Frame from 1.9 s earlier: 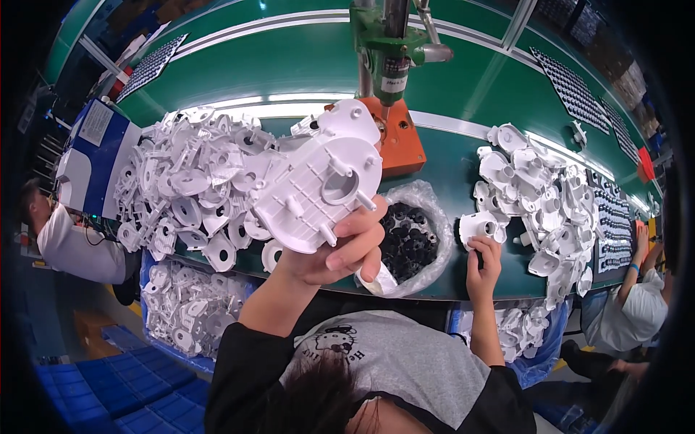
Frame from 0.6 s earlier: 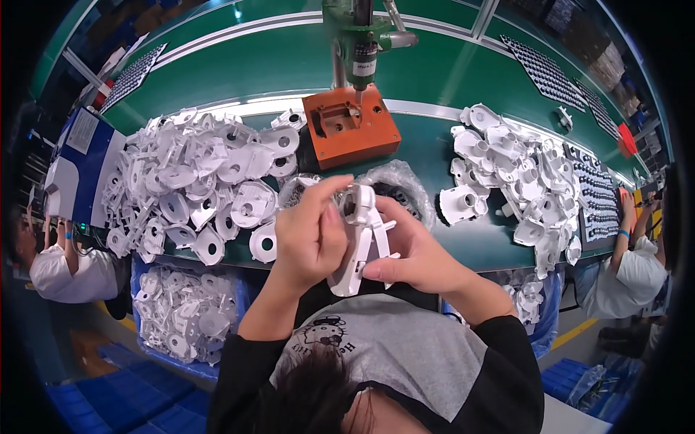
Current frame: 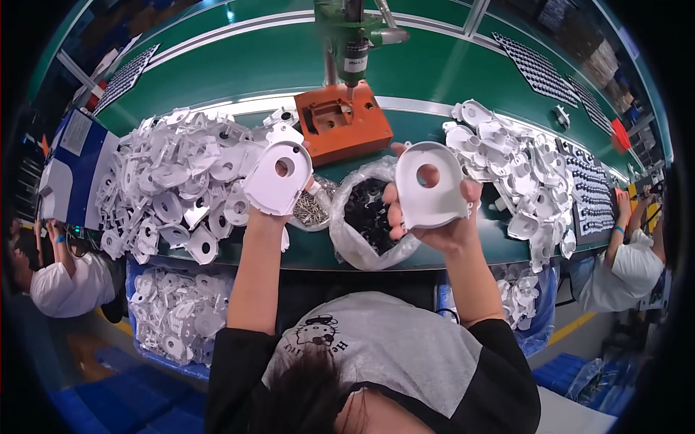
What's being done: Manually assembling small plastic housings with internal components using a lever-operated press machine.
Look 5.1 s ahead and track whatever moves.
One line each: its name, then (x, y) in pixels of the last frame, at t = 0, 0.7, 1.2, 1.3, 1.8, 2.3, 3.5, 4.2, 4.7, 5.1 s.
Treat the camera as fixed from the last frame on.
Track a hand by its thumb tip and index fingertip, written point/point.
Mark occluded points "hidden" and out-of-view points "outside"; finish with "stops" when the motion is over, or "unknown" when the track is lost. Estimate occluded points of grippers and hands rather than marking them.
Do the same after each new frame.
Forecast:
white housing plate with pegs: (431, 187) (410, 206) (362, 196) (362, 195) (376, 200) (411, 194) (377, 185) (366, 178) hidden hidden
white housing cover with tube and black gear: (278, 176) (290, 196) (335, 195) (351, 200) (374, 194) (409, 190) (365, 183) (359, 174) (340, 111) (340, 114)
left hand: (261, 151)/(282, 136) (277, 171)/(303, 152) (323, 166)/(334, 158) (335, 170)/(337, 157) (330, 167)/(340, 159) (308, 150)/(327, 146) (364, 206)/(363, 178) (345, 196)/(346, 174) (332, 122)/(333, 116) (337, 130)/(335, 122)
right hand: (473, 179)/(392, 145) (470, 182)/(366, 165) (355, 198)/(350, 167) (346, 202)/(346, 171) (397, 177)/(351, 174) (434, 177)/(393, 164) (389, 181)/(367, 162) (368, 199)/(373, 162) (374, 209)/(371, 200) (305, 201)/(303, 194)

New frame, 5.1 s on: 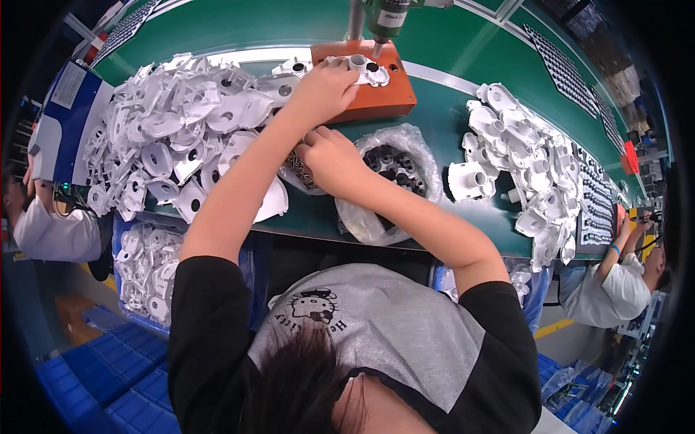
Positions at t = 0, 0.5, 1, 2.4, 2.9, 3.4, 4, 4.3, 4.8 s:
white housing cover with tube and black gear: (356, 71) (355, 70) (357, 69) (357, 70) (357, 71) (354, 72) (367, 67) (323, 47) (301, 29)
metal press lever with red knob: hidden hidden hidden hidden hidden (472, 54) outside outside outside
left hand: (351, 87)/(350, 79) (351, 89)/(350, 80) (354, 86)/(352, 78) (354, 87)/(351, 80) (364, 101)/(355, 83) (360, 97)/(350, 81) (362, 72)/(361, 47) (333, 48)/(323, 27) (308, 27)/(300, 13)
right hand: (307, 162)/(305, 154) (306, 162)/(304, 150) (384, 65)/(383, 68) (380, 69)/(381, 63) unknown

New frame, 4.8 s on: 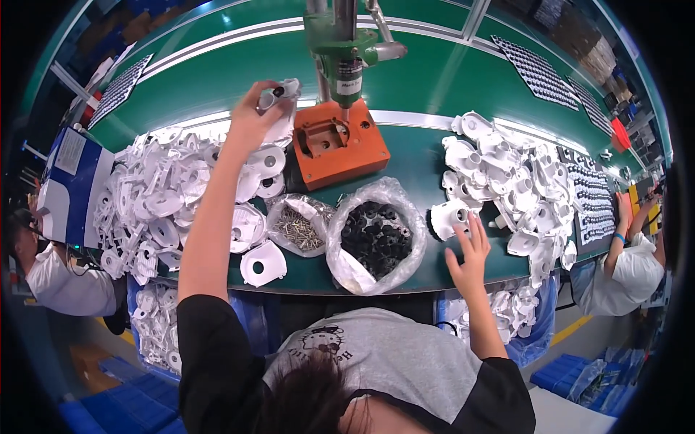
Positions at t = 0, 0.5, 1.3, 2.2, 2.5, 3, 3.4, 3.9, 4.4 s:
white housing plate with pegs: (278, 115) (275, 186) hidden hidden hidden (359, 270) (359, 272) (345, 259) (335, 255)
white housing cover with tube and black gear: (277, 102) (292, 130) (335, 209) (339, 209) (344, 230) (343, 247) (342, 248) (325, 241) (316, 241)
left hand: (283, 100)/(274, 85) (264, 157)/(313, 140) (349, 222)/(313, 168) (350, 221)/(320, 171) (359, 234)/(329, 180) (352, 248)/(342, 190) (355, 252)/(344, 190) (334, 241)/(318, 187) (328, 246)/(300, 196)

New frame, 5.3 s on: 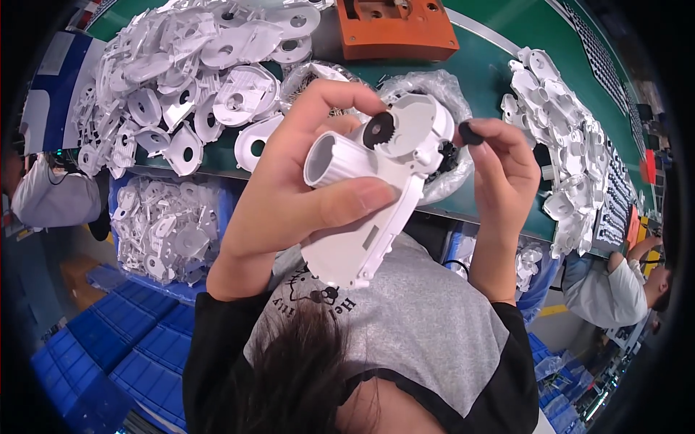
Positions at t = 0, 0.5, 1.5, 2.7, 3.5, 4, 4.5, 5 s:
white housing plate with pegs: (395, 222) hidden hidden hidden (436, 164) (431, 186) (422, 178) (415, 171)
white housing cover with tube and black gear: (369, 190) (385, 205) (380, 186) (410, 180) (426, 185) (434, 206) (440, 191) (397, 170)
small black plastic gear: (470, 133) (464, 180) (466, 165) hidden hidden hidden hidden hidden
left hand: (381, 193)/(369, 103) (393, 229)/(378, 113) (391, 213)/(378, 111) (416, 200)/(406, 112) (408, 229)/(418, 153) (407, 229)/(429, 179) (423, 227)/(436, 145) (404, 136)/(383, 130)
right hand: (472, 146)/(473, 124) (451, 185)/(465, 162) (482, 164)/(472, 144) (468, 190)/(424, 127) (445, 206)/(416, 131) (440, 207)/(422, 157) (468, 226)/(435, 100) (396, 173)/(380, 141)

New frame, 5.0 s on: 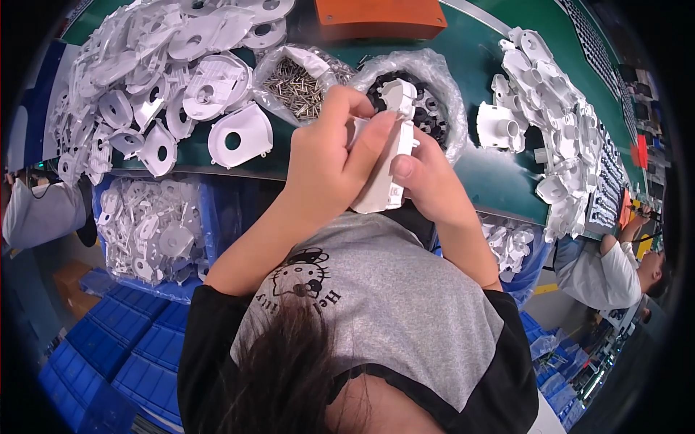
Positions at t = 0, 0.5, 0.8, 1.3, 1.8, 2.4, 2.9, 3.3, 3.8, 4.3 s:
white housing plate with pegs: (402, 157) (420, 178) (381, 182) (384, 213) (429, 176) (411, 170) (404, 166) (432, 191) hidden hidden
white housing cover with tube and black gear: (382, 157) (396, 175) (365, 182) (361, 210) (406, 169) (397, 168) (392, 163) (412, 182) (447, 220) (436, 223)
left hand: (388, 120)/(365, 113) (385, 139)/(372, 146) (352, 134)/(355, 132) (342, 166)/(352, 162) (406, 242)/(394, 116) (389, 222)/(403, 136) (387, 221)/(395, 125) (386, 236)/(423, 144) (412, 225)/(428, 125) (411, 209)/(439, 142)
right hand: (380, 161)/(362, 126) (394, 186)/(379, 138) (359, 201)/(354, 145) (366, 237)/(357, 173) (417, 176)/(387, 131) (373, 206)/(407, 128) (376, 193)/(397, 124) (408, 211)/(400, 121) (493, 270)/(388, 155) (477, 242)/(385, 176)

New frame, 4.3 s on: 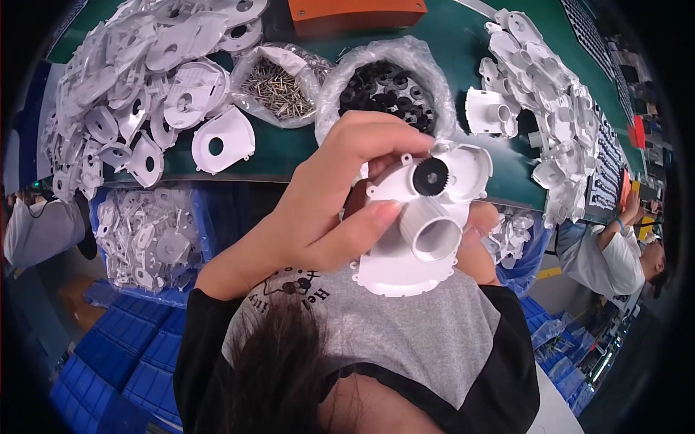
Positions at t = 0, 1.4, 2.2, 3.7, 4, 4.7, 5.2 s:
white housing cover with tube and black gear: (418, 220) (395, 184) (388, 171) hidden hidden hidden hidden
white housing cover with tube: (491, 113) (491, 113) (491, 113) (482, 106) (495, 120) (417, 78) (376, 64)
white housing plate with pegs: (238, 4) (238, 4) (238, 4) (220, 21) (231, 7) (286, 30) (311, 42)
left hand: (389, 207)/(414, 134) (358, 160)/(368, 129) (362, 152)/(350, 101) (229, 18)/outside (229, 2)/outside (278, 33)/(274, 13) (304, 86)/(297, 44)
right hand: (465, 237)/(364, 173) (418, 203)/(363, 141) (408, 185)/(367, 121) (473, 105)/(494, 107) (486, 112)/(498, 112) (386, 104)/(417, 57) (375, 111)/(404, 70)

